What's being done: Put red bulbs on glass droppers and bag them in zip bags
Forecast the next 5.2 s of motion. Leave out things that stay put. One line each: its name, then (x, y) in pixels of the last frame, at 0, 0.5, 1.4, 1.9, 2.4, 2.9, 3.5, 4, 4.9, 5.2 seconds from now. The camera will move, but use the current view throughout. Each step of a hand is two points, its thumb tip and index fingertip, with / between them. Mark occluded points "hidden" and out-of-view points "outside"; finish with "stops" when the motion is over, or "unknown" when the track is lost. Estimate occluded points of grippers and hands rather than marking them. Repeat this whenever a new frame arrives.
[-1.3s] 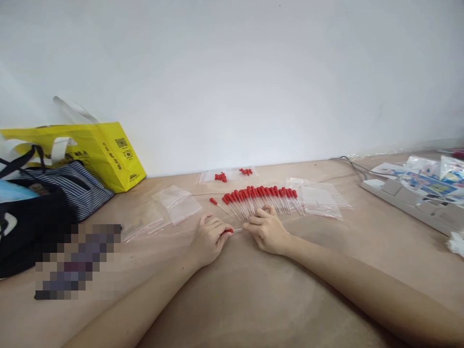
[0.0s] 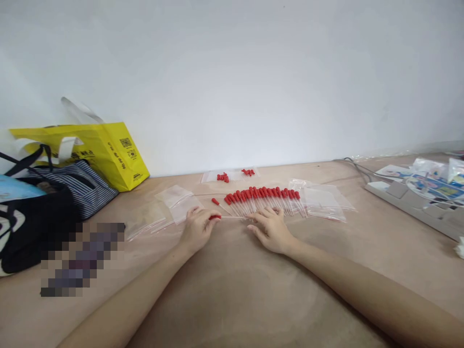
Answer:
glass dropper with red bulb: (227, 217) (214, 209) (222, 207) stops
clear zip bag: (173, 197) (173, 197) (173, 197) (174, 198) (181, 202) (229, 239) (218, 236) (225, 245) stops
glass dropper with red bulb: hidden hidden hidden hidden hidden hidden hidden hidden (254, 202) (267, 196)
left hand: (218, 218)/(220, 219) (211, 207)/(215, 208) (215, 203)/(218, 205) (190, 197)/(188, 193) (189, 203)/(187, 206) (226, 265)/(237, 224) (242, 261)/(232, 229) (241, 269)/(236, 224) (243, 257)/(239, 228) (243, 257)/(238, 228)
right hand: (251, 226)/(246, 220) (257, 223)/(253, 221) (256, 226)/(253, 227) (257, 226)/(254, 228) (257, 226)/(254, 227) (251, 245)/(248, 240) (243, 271)/(230, 248) (252, 271)/(247, 266) (251, 198)/(250, 191) (265, 194)/(267, 182)

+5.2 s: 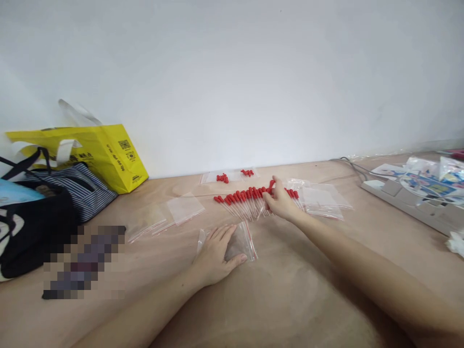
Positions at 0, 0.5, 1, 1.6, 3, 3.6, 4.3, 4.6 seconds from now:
clear zip bag: (228, 243) (231, 242) (231, 243) (246, 242) stops
glass dropper with red bulb: (267, 196) (269, 221) (239, 242) (249, 239) (240, 241) stops
glass dropper with red bulb: hidden hidden hidden hidden (258, 198) (280, 221) (258, 233) (248, 241)
left hand: (244, 256)/(239, 228) (248, 254)/(242, 227) (248, 254)/(243, 224) (229, 259)/(235, 237) (232, 259)/(235, 236) stops
right hand: (264, 195)/(266, 182) (268, 214)/(273, 205) (254, 236)/(255, 232) (263, 234)/(267, 232) (248, 186)/(250, 187) (287, 203)/(288, 209) (268, 232)/(267, 230) (257, 240)/(256, 240)

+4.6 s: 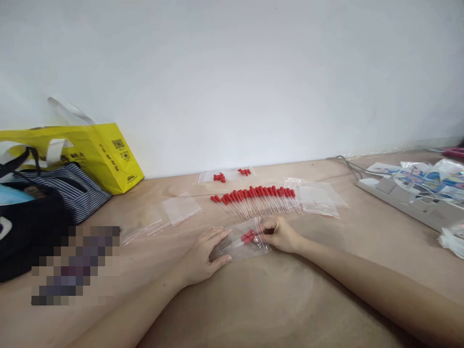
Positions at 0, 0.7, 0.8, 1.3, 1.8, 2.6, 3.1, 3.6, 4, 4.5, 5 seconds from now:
glass dropper with red bulb: hidden (258, 198) (258, 198) (281, 202) (269, 225) (246, 245) (239, 245) stops
glass dropper with red bulb: hidden hidden hidden hidden hidden hidden hidden (266, 197) (281, 200) (275, 225) (258, 242)
right hand: (254, 239)/(253, 240) (246, 187)/(251, 187) (247, 187)/(251, 188) (284, 178)/(285, 188) (279, 207)/(278, 215) (259, 243)/(261, 243) (265, 200)/(264, 201) (257, 184)/(260, 187) (279, 176)/(281, 184) (286, 205)/(285, 214) (271, 239)/(269, 236)

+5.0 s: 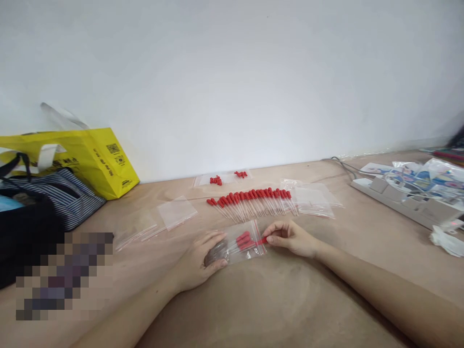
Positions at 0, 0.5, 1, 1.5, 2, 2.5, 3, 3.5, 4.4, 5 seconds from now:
glass dropper with red bulb: (254, 245) (241, 249) (236, 250) stops
glass dropper with red bulb: hidden hidden hidden hidden (256, 200) (273, 204) (274, 227) (265, 234) (251, 244) (240, 249)
right hand: (267, 241)/(266, 239) (257, 245)/(259, 241) (253, 243)/(259, 241) (255, 191)/(255, 190) (249, 193)/(248, 193) (279, 181)/(279, 186) (283, 206)/(286, 213) (275, 218)/(278, 224) (263, 233)/(267, 230) (255, 245)/(255, 245)

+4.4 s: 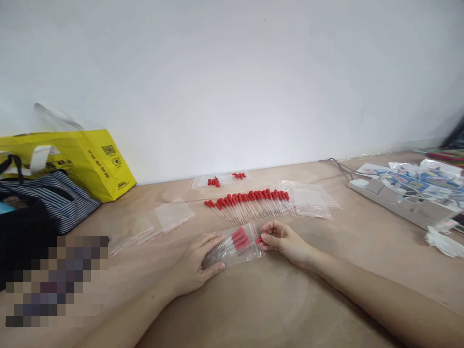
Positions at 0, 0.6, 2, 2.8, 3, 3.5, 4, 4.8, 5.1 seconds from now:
clear zip bag: (233, 246) (233, 246) (213, 236) (211, 229) (211, 228) (209, 226) (208, 225) (209, 228) (209, 230)
glass dropper with red bulb: (249, 246) (238, 252) hidden hidden hidden hidden hidden hidden hidden
left hand: (222, 264)/(225, 239) (222, 263)/(225, 238) (208, 256)/(219, 251) (216, 251)/(221, 248) (212, 249)/(215, 254) (224, 236)/(225, 237) (224, 238)/(223, 240) (195, 246)/(204, 245) (200, 246)/(206, 246)
right hand: (261, 236)/(266, 232) (253, 247)/(253, 247) (236, 237)/(233, 239) (233, 231)/(233, 233) (231, 227)/(235, 231) (229, 233)/(234, 235) (229, 235)/(233, 237) (230, 232)/(234, 237) (227, 233)/(230, 236)

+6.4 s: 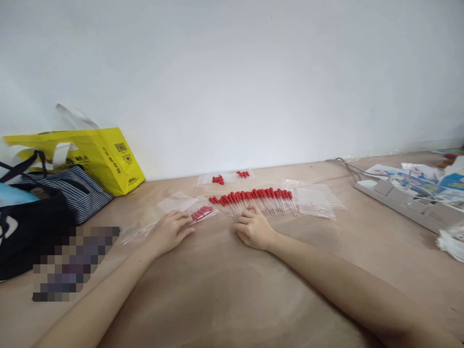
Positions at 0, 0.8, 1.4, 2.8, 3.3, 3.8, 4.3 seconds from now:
clear zip bag: (177, 204) (213, 230) (223, 242) stops
left hand: (192, 226)/(192, 224) (221, 241)/(214, 249) (238, 263)/(235, 228) (240, 262)/(237, 231) (241, 262)/(238, 230) (240, 263)/(239, 235) (239, 260)/(232, 225)
right hand: (238, 229)/(236, 233) (257, 236)/(254, 237) (253, 246)/(247, 245) (254, 252)/(249, 250) (252, 256)/(239, 245) (255, 257)/(236, 238) (253, 253)/(240, 227)

